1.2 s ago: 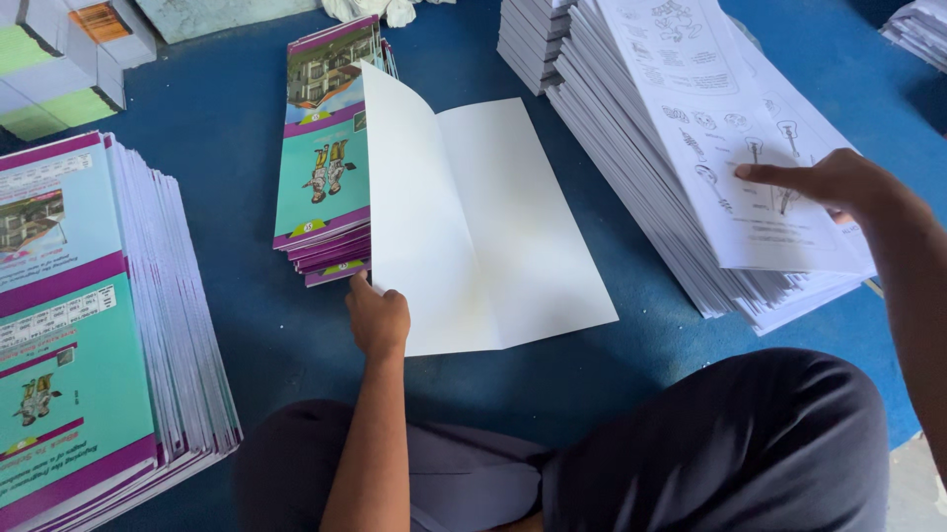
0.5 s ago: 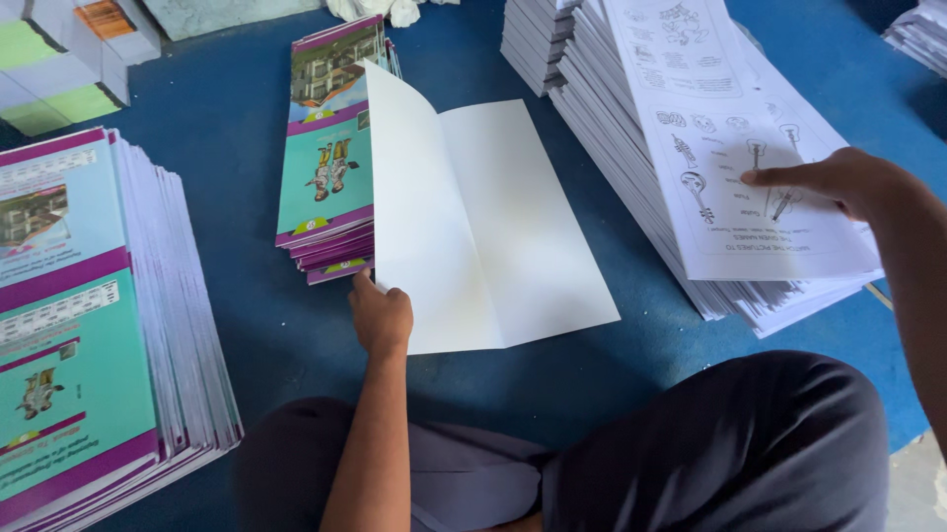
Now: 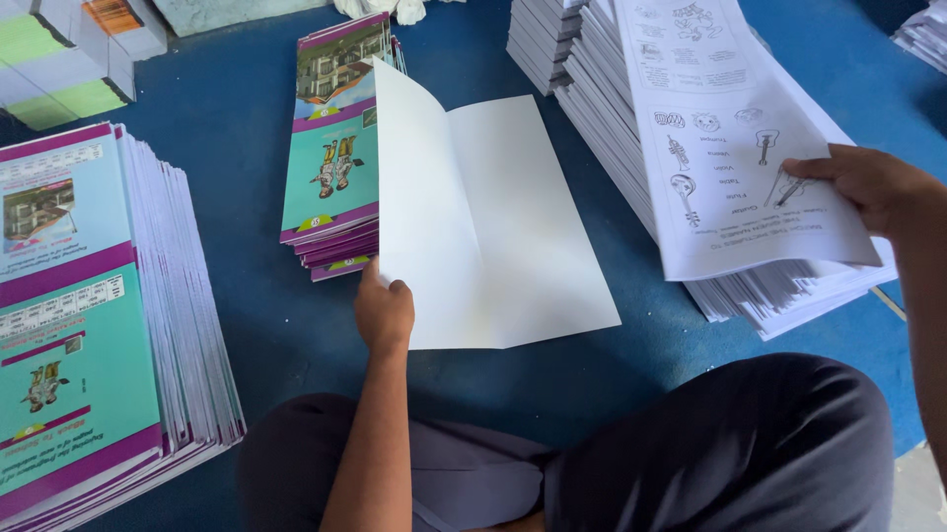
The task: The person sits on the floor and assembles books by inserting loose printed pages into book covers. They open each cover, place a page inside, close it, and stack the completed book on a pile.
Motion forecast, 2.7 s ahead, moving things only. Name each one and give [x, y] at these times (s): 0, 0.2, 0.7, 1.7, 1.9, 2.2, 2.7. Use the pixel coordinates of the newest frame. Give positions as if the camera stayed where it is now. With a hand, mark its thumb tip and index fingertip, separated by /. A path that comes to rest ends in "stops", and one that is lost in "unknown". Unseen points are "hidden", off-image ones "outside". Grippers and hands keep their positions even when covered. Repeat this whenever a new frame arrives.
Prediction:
folded book cover with white inside: [476, 226] [477, 225] [472, 228] [446, 235] stops
set of printed worksheet pages: [725, 130] [715, 124] [621, 151] [517, 212] stops
right hand: [787, 165]/[798, 174] [776, 161]/[786, 149] [671, 185]/[675, 166] [562, 246]/[563, 231] stops

